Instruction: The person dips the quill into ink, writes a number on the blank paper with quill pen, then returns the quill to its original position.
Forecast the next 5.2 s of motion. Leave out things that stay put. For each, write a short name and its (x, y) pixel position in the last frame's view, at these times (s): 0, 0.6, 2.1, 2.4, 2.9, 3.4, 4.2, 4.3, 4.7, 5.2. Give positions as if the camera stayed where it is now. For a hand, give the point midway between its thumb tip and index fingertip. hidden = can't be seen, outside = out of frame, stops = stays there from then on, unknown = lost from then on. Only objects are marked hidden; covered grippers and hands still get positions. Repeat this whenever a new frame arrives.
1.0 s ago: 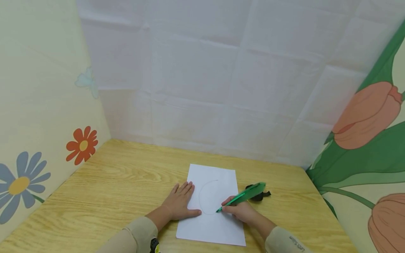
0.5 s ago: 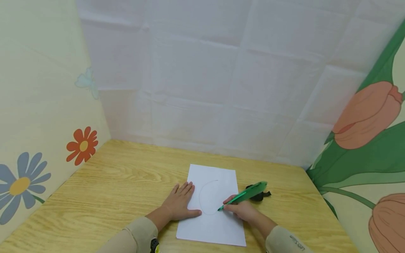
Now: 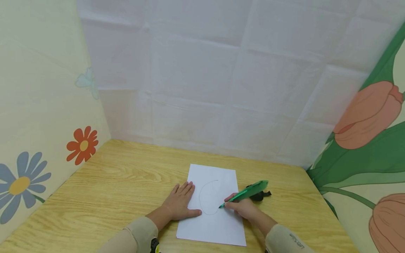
green feather quill pen: (245, 193) (245, 191) (244, 186) (243, 185) (242, 184) (241, 183) (238, 181) stops
right hand: (217, 203) (218, 201) (217, 195) (216, 194) (215, 192) (214, 190) (212, 188) stops

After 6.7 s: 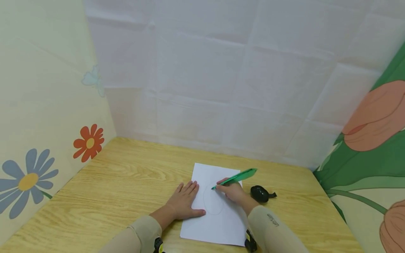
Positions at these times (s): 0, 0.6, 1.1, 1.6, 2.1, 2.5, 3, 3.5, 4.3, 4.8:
green feather quill pen: (235, 179) (233, 178) (232, 178) (231, 178) (230, 178) (230, 178) (232, 178) (240, 179) (255, 185) (267, 187)
right hand: (209, 186) (208, 186) (206, 186) (205, 186) (204, 186) (204, 186) (205, 184) (212, 184) (226, 186) (237, 185)

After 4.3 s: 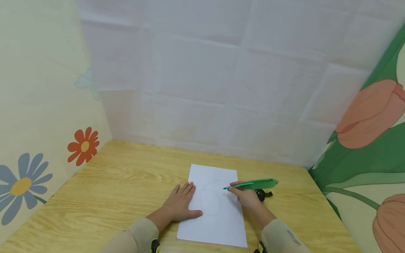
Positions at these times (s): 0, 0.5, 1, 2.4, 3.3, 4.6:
green feather quill pen: (251, 185) (263, 187) (274, 189) (277, 204) (278, 209) (279, 217)
right hand: (223, 186) (234, 185) (243, 186) (258, 187) (268, 186) (264, 194)

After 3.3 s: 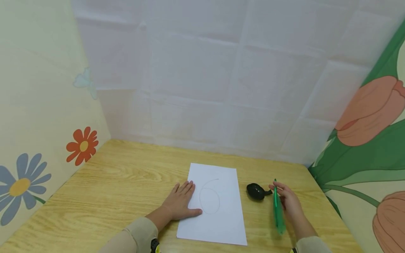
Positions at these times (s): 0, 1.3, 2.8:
green feather quill pen: (278, 207) (279, 216) hidden
right hand: (268, 185) (264, 193) unknown

